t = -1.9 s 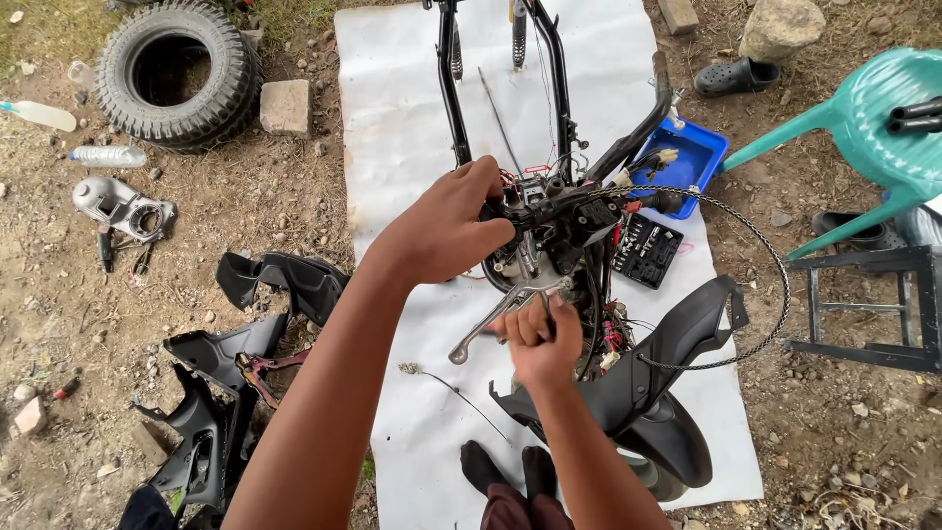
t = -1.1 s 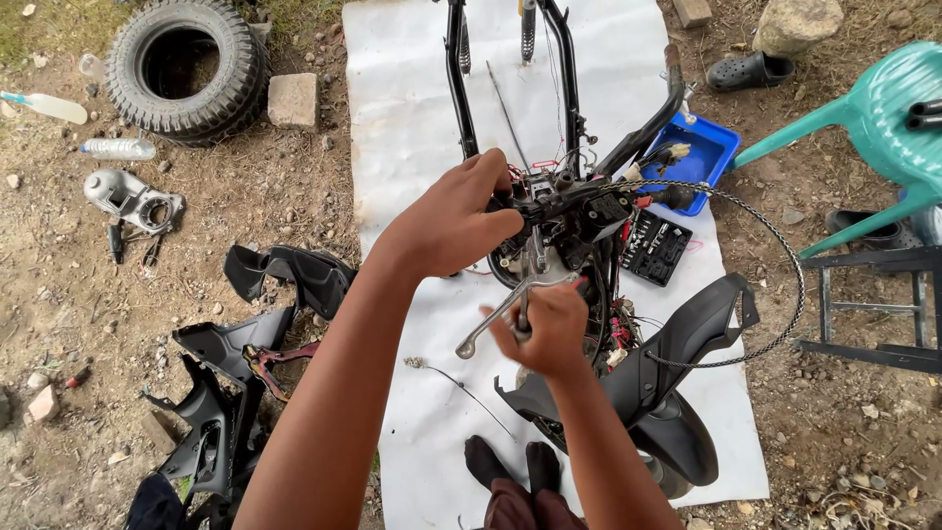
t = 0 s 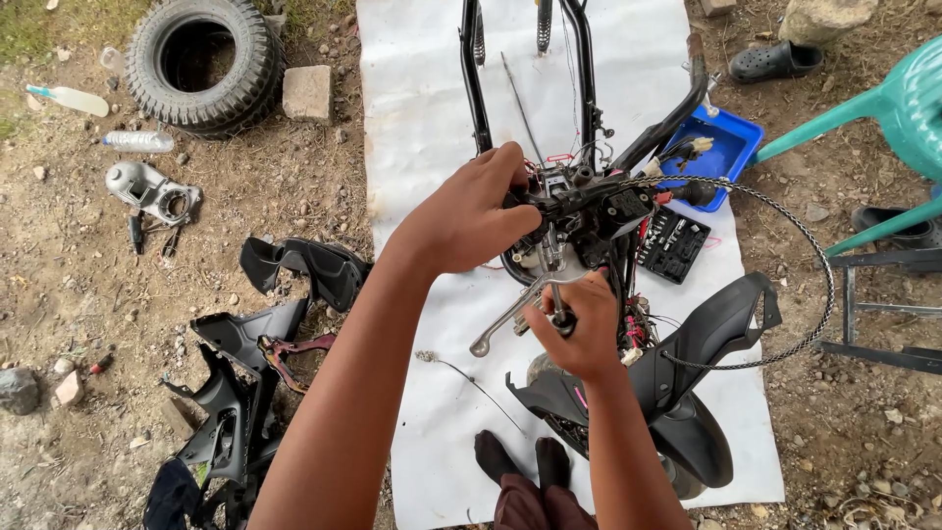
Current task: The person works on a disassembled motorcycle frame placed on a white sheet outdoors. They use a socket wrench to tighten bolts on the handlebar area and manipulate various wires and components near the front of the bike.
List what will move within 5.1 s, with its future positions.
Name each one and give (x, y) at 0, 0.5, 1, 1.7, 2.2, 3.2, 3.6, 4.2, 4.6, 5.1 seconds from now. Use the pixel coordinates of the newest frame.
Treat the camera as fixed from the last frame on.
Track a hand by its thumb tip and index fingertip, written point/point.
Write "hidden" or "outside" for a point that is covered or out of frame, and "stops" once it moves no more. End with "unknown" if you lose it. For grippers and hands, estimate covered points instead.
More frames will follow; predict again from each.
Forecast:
ratchet wrench with black and red handle: (565, 315) (589, 308) (572, 331) (582, 326) (597, 323) (603, 374) (602, 372) (598, 374) stops
steel socket extension with bit: (553, 274) (549, 273) (539, 295) (536, 292) (537, 282) (544, 263) (544, 264) (540, 271) stops
motorcycle handlebar with red grip and brake lever: (603, 185) (599, 187) (596, 188) (585, 179) stops
left hand: (528, 212)/(511, 185) (525, 215)/(508, 190) (524, 208)/(511, 195) (473, 349)/(471, 318) (554, 292)/(550, 292) (549, 288)/(548, 285) (546, 286)/(547, 283) (548, 297)/(548, 298) (546, 297)/(546, 298) (542, 289)/(539, 289)
right hand: (529, 303)/(553, 312) (540, 308)/(544, 311) (540, 356)/(548, 318) (557, 347)/(552, 320) (563, 344)/(560, 310) (573, 380)/(586, 350) (574, 377)/(589, 350) (568, 376)/(583, 352) stops

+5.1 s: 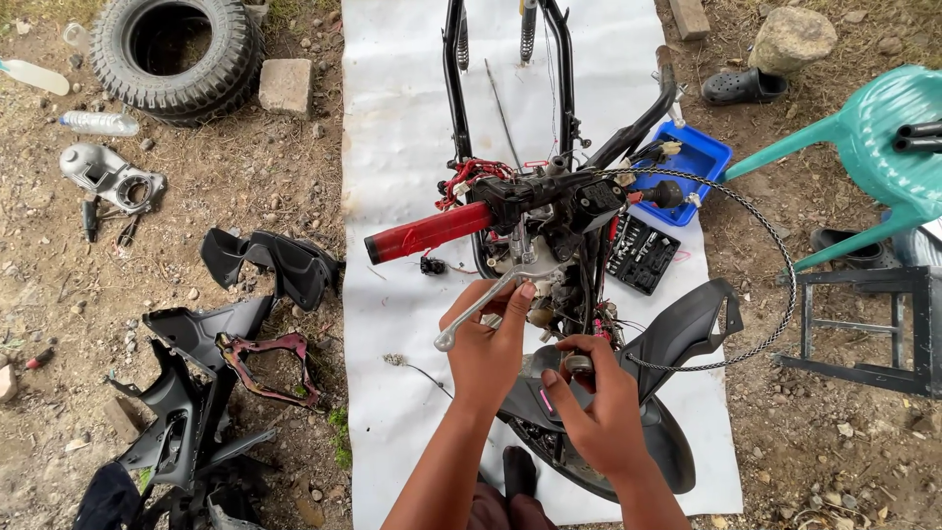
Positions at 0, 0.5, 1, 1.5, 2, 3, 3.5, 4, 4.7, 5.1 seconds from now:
ratchet wrench with black and red handle: (574, 368) (582, 355) (551, 311) (557, 295) (558, 293) (561, 293) (555, 296) (556, 298) (557, 293) (554, 290)
left hand: (528, 285)/(524, 286) (513, 284)/(540, 290) (502, 277)/(509, 281) (520, 282)/(539, 280) (521, 310)/(525, 298) (532, 314)/(532, 310) (530, 321)/(524, 307) (528, 315)/(524, 295) (524, 309)/(532, 302) (522, 307)/(527, 300)
right hand: (546, 373)/(559, 349) (557, 353)/(560, 334) (531, 280)/(532, 286) (527, 276)/(519, 279) (526, 277)/(530, 262) (513, 284)/(520, 266) (507, 286)/(512, 270) (511, 294)/(516, 282) (523, 281)/(528, 279) (516, 281)/(527, 259)

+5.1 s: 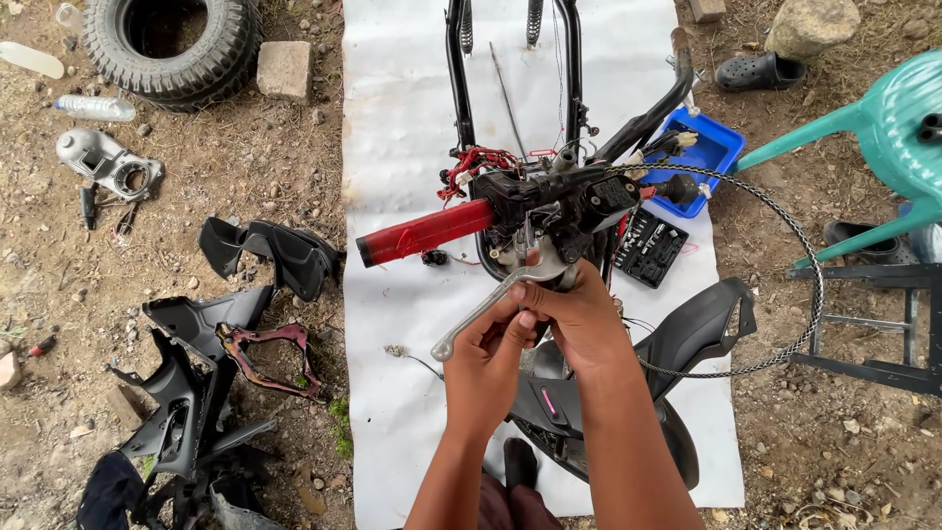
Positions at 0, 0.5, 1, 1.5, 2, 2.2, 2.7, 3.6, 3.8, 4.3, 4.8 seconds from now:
ratchet wrench with black and red handle: (561, 297) (565, 295) (566, 294) (566, 296) (580, 342) (589, 378) (598, 385) (609, 392) (611, 392) stops
steel socket extension with bit: (525, 277) (524, 274) (523, 277) (523, 279) (558, 322) (568, 343) (576, 349) (586, 358) (590, 358) (592, 360) (610, 348)
left hand: (527, 315)/(533, 307) (525, 316)/(527, 307) (517, 314)/(524, 300) (527, 318)/(528, 305) (516, 275)/(517, 251) (515, 254)/(521, 244) (517, 251)/(523, 240) (519, 242)/(517, 238) (520, 244)/(516, 239) (515, 252)/(510, 252) (526, 306)/(530, 301)
right hand: (521, 288)/(533, 264) (525, 287)/(532, 264) (527, 285)/(529, 265) (521, 291)/(530, 265) (556, 314)/(555, 306) (573, 345)/(571, 337) (582, 351)/(579, 345) (591, 360)/(590, 350) (596, 360)/(595, 352) (598, 361)/(596, 352) (613, 354)/(600, 355)

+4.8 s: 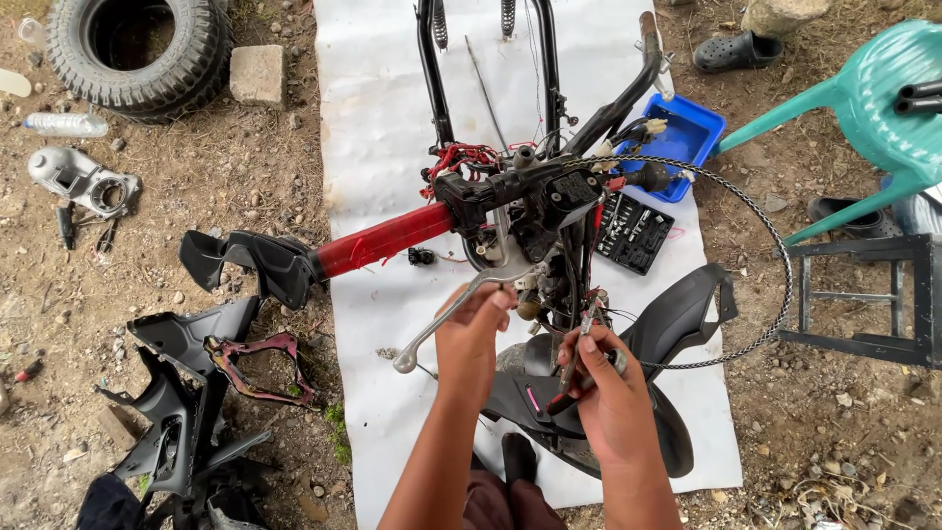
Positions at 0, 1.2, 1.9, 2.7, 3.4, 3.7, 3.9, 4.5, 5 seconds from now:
ratchet wrench with black and red handle: (592, 380) (733, 437) (723, 398) (719, 389) (684, 437) (613, 394) (587, 407) (581, 443) (572, 441)
steel socket extension with bit: (583, 333) (746, 402) (754, 366) (744, 351) (685, 417) (608, 373) (580, 385) (573, 425) (564, 421)
motorcycle handlebar with red grip and brake lever: (546, 166) (546, 166) (546, 166) (546, 166) (546, 166) (546, 166) (543, 193) (539, 193) (548, 190)
left hand: (498, 297)/(501, 292) (681, 413)/(660, 346) (670, 407)/(644, 341) (649, 412)/(629, 343) (594, 401)/(592, 377) (475, 287)/(422, 215) (487, 283)/(455, 213) (478, 282)/(448, 226) (487, 266)/(459, 231)
right hand: (586, 339)/(574, 341) (716, 394)/(711, 392) (765, 351)/(761, 361) (726, 335)/(712, 335) (656, 406)/(650, 403) (576, 370)/(572, 370) (546, 384)/(544, 384) (541, 427)/(539, 430) (534, 426)/(531, 433)

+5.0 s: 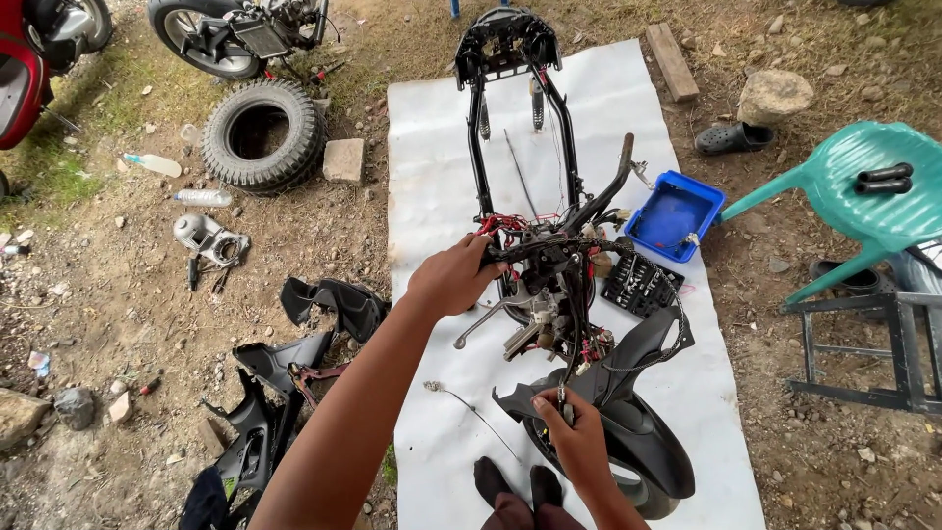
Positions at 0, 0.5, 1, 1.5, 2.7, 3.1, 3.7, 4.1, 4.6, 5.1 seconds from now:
ratchet wrench with black and red handle: (567, 415) (559, 415) (559, 419) (532, 400) (453, 401) (452, 399) (453, 384) (450, 378) (451, 345) (474, 308)
steel socket extension with bit: (561, 399) (554, 399) (554, 403) (530, 372) (461, 373) (456, 372) (457, 361) (459, 359) (457, 321) (476, 273)
motorcycle handlebar with red grip and brake lever: (559, 236) (563, 235) (567, 243) (562, 234) (567, 218) (562, 210) (555, 200) (535, 206) (529, 217) (530, 214)
left hand: (502, 267)/(486, 248) (510, 264)/(496, 240) (514, 272)/(498, 239) (487, 232)/(490, 236) (445, 255)/(432, 258) unknown
right hand: (537, 401)/(535, 408) (532, 400)/(527, 408) (531, 404)/(527, 411) (515, 376)/(506, 378) (445, 377)/(439, 373) (441, 376)/(436, 371) (442, 363)/(439, 358) (442, 362)/(448, 341) (446, 321)/(458, 303) (482, 280)/(477, 275)

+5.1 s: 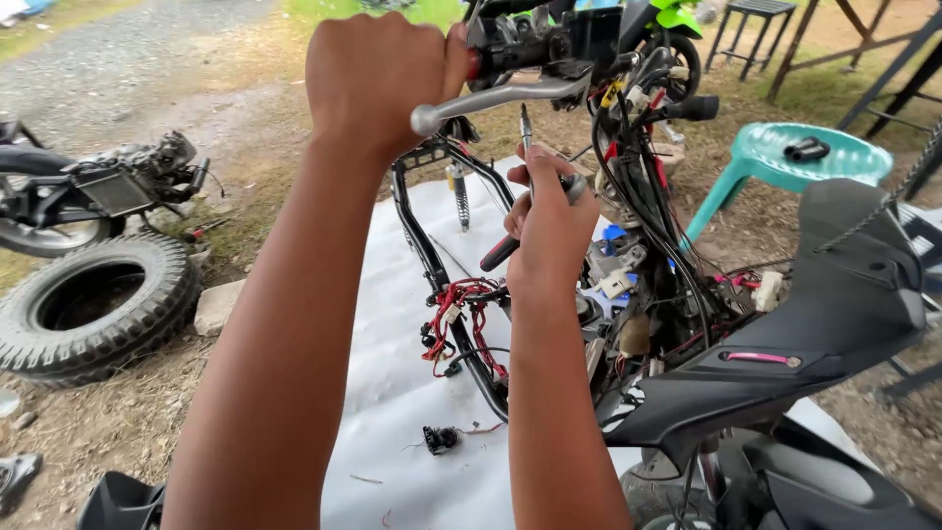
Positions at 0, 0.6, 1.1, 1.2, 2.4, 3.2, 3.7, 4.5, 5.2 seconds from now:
ratchet wrench with black and red handle: (530, 224) (531, 187) (545, 166) (546, 137) (555, 150) (542, 223) (541, 220) (559, 208) (565, 194)
steel socket extension with bit: (527, 147) (519, 116) (522, 100) (515, 96) (537, 134) (549, 142) stops
motorcycle handlebar with red grip and brake lever: (581, 41) (573, 37) (589, 37) (581, 32) (591, 15) stops
left hand: (458, 26)/(414, 82) (467, 20)/(432, 65) (469, 23)/(438, 55) (472, 15)/(443, 45) (543, 100)/(542, 115) (543, 90)/(543, 98) (541, 93)/(547, 97) (539, 95)/(552, 102) (540, 99)/(553, 107)
right hand: (540, 150)/(527, 157) (532, 125)/(518, 121) (528, 108)/(526, 131) (526, 96)/(520, 118) (613, 100)/(561, 101) (591, 199)/(556, 203) (588, 200)/(558, 191) (581, 199)/(550, 206) (583, 190)/(544, 192)

